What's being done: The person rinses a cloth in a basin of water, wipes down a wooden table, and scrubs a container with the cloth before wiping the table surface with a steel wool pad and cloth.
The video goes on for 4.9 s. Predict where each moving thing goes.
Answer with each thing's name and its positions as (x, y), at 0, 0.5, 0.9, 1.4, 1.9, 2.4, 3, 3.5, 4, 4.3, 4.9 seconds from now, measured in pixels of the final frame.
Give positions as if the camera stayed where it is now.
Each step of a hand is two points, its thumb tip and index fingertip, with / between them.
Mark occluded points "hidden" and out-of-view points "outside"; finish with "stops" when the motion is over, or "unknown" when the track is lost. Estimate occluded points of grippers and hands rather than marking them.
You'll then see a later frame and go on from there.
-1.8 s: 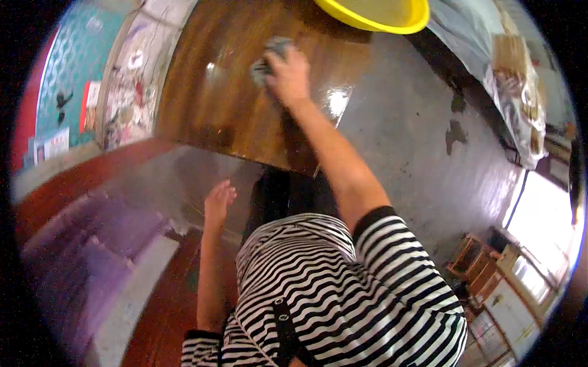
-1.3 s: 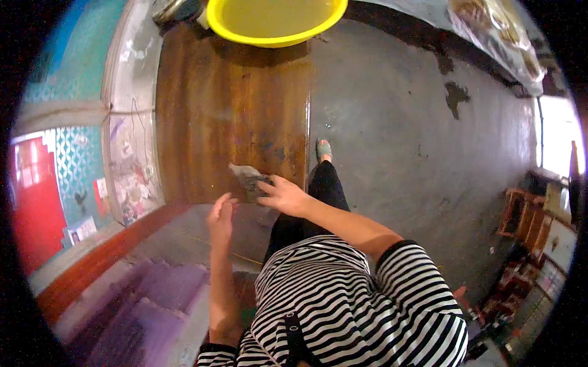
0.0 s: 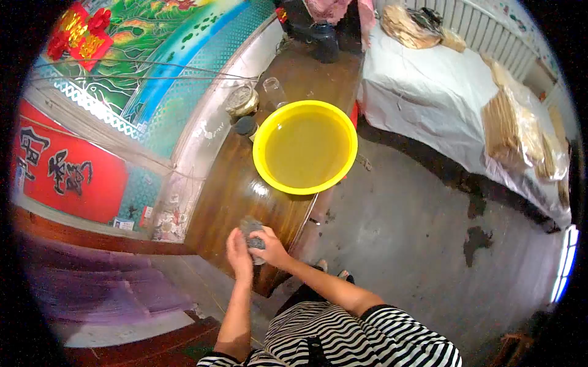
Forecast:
yellow plastic basin: (305, 147) (305, 147) (304, 149) (303, 155) (234, 211) (212, 243) (206, 239) stops
gray cleaning cloth: (250, 229) (253, 219) (253, 219) (253, 219) (253, 219) (253, 219) (253, 219) (253, 219) (253, 219) (253, 219) (234, 226)
steel wool pad: (256, 242) (325, 135) (346, 111) (325, 114) (250, 166) (208, 202) (245, 126) (236, 132) (197, 227) (207, 192) (247, 180)
dark jar with black lid and white label: (246, 129) (246, 129) (246, 129) (246, 129) (246, 129) (246, 129) (245, 134) (241, 146) (205, 261) (204, 273) (196, 257)
left hand: (242, 237)/(238, 230) (263, 212)/(262, 208) (272, 184)/(272, 183) (267, 191)/(265, 189) (200, 245)/(201, 240) (187, 277)/(190, 273) (174, 249)/(162, 251) (245, 165)/(221, 163) (198, 258)/(189, 262) (195, 273)/(193, 274) (185, 259)/(185, 258)
right hand: (254, 249)/(254, 235) (321, 138)/(319, 126) (341, 99)/(339, 104) (315, 102)/(317, 109) (238, 156)/(238, 162) (201, 197)/(206, 199) (239, 131)/(228, 118) (234, 139)/(223, 133) (197, 232)/(189, 225) (203, 204)/(194, 193) (228, 219)/(224, 216)

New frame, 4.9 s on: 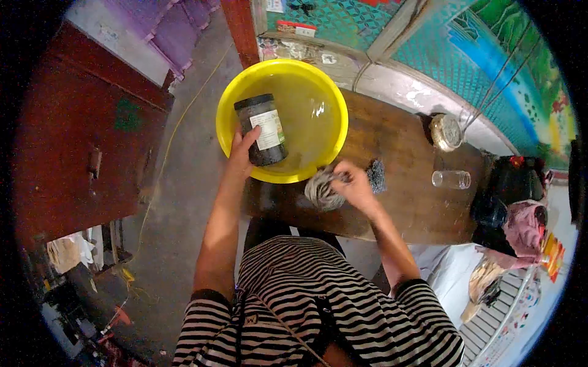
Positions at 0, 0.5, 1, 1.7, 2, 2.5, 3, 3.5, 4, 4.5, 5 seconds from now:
gray cleaning cloth: (323, 188) (301, 138) (288, 109) (291, 88) (292, 91) (294, 96) (291, 101) (286, 59) (303, 70) (285, 55) (282, 65)
dark jar with black lid and white label: (262, 129) (254, 124) (268, 111) (276, 104) (275, 100) (270, 89) (268, 93) (281, 111) (278, 116) (269, 113) (277, 112)
left hand: (257, 129)/(255, 117) (247, 127)/(251, 117) (263, 112)/(260, 104) (272, 96)/(264, 88) (270, 95)/(257, 85) (269, 89)/(258, 79) (265, 93)/(256, 84) (252, 102)/(273, 99) (262, 106)/(265, 102) (261, 104)/(253, 95) (294, 132)/(256, 94)
right hand: (331, 178)/(334, 171) (305, 140)/(300, 128) (270, 121)/(267, 97) (284, 87)/(291, 64) (284, 96)/(294, 71) (284, 115)/(283, 87) (272, 122)/(271, 92) (296, 71)/(291, 54) (280, 97)/(281, 69) (263, 85)/(259, 60) (289, 71)/(289, 48)

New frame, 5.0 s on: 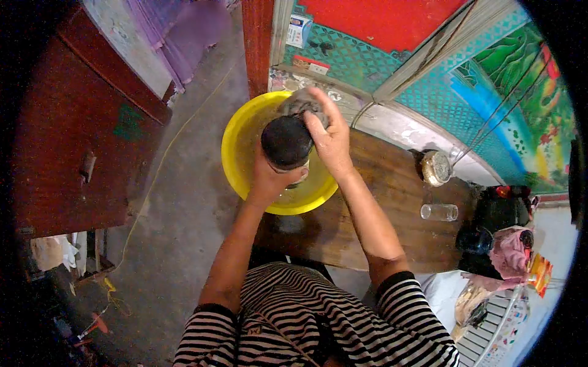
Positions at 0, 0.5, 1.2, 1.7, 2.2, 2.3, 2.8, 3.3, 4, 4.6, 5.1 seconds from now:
gray cleaning cloth: (303, 106) (288, 122) (300, 142) (309, 159) (272, 158) (271, 148) (292, 145) (295, 108) (290, 165) stops
dark jar with black lid and white label: (287, 147) (284, 158) (288, 158) (251, 139) (250, 135) (254, 135) (264, 125) (260, 125) (279, 132) (306, 160) (377, 128)
left hand: (306, 170)/(271, 128) (299, 168)/(274, 133) (293, 173)/(278, 138) (255, 137)/(242, 125) (253, 129)/(247, 127) (259, 129)/(254, 128) (257, 113)/(267, 110) (246, 111)/(263, 105) (291, 135)/(275, 111) (263, 141)/(248, 128) (258, 177)/(251, 167)
right hand: (311, 113)/(313, 91) (281, 145)/(281, 125) (295, 145)/(295, 139) (306, 165)/(312, 149) (281, 169)/(290, 144) (281, 159)/(291, 135) (301, 150)/(305, 137) (306, 117)/(312, 111) (306, 176)/(314, 142) (303, 160)/(327, 140) (367, 132)/(394, 126)

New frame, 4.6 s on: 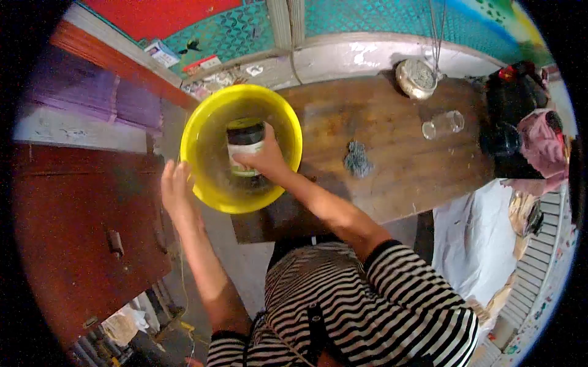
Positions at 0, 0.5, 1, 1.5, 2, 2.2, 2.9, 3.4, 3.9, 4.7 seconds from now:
steel wool pad: (356, 159) (356, 159) (356, 159) (356, 159) (356, 159) (356, 159) (381, 185) (368, 204) (282, 158) (340, 167)
dark jar with black lid and white label: (247, 150) (311, 74) (302, 81) stops
clear empty jar: (443, 125) (443, 125) (443, 125) (444, 125) (341, 66) (338, 67) (338, 75) stops
left hand: (178, 168)/(170, 162) (212, 190)/(206, 184) (246, 181)/(240, 168) (351, 183)/(350, 172) (358, 216)/(354, 206) (331, 227)/(327, 218) (313, 209)/(311, 198) (329, 195)/(323, 178) (325, 209)/(319, 190) (322, 215)/(324, 194)
right hand: (238, 154)/(253, 121) (299, 85)/(326, 61) (348, 109)/(362, 96) (440, 124)/(459, 120) (338, 79)/(355, 58) (333, 80)/(352, 58) (384, 190)/(382, 179) (368, 214)/(368, 201) (291, 169)/(286, 155) (337, 183)/(337, 167)

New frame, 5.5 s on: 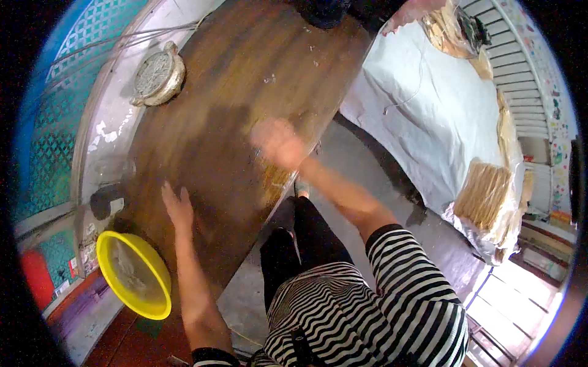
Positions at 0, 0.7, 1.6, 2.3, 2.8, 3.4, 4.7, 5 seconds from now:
steel wool pad: (264, 135) (301, 52) (252, 26) (250, 43) (280, 26) (275, 2) (265, 7) (261, 3)
left hand: (183, 190)/(166, 184) (186, 168)/(166, 169) stops
right hand: (268, 151)/(258, 139) (290, 58)/(290, 48) (245, 34)/(241, 25) (254, 40)/(244, 31) (280, 24)/(274, 16) (276, 3)/outside (263, 15)/(259, 9) (263, 7)/(258, 0)

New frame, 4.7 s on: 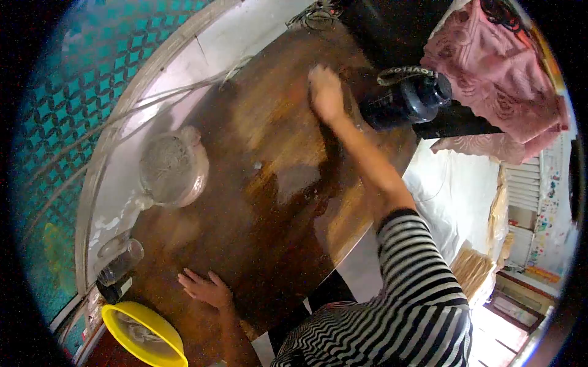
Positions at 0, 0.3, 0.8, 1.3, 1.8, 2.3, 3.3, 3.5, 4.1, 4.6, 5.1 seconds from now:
steel wool pad: (317, 77) (312, 67) (279, 61) (231, 98) (230, 89) (209, 123) (250, 88) (293, 53) (295, 92) (325, 89) (306, 101)
right hand: (315, 94)/(311, 81) (316, 78)/(311, 65) (279, 70)/(273, 61) (241, 90)/(234, 81) (228, 102)/(221, 99) (213, 127)/(202, 123) (254, 88)/(248, 81) (283, 63)/(277, 54) (299, 101)/(293, 93) (330, 102)/(326, 86) (304, 109)/(297, 97)

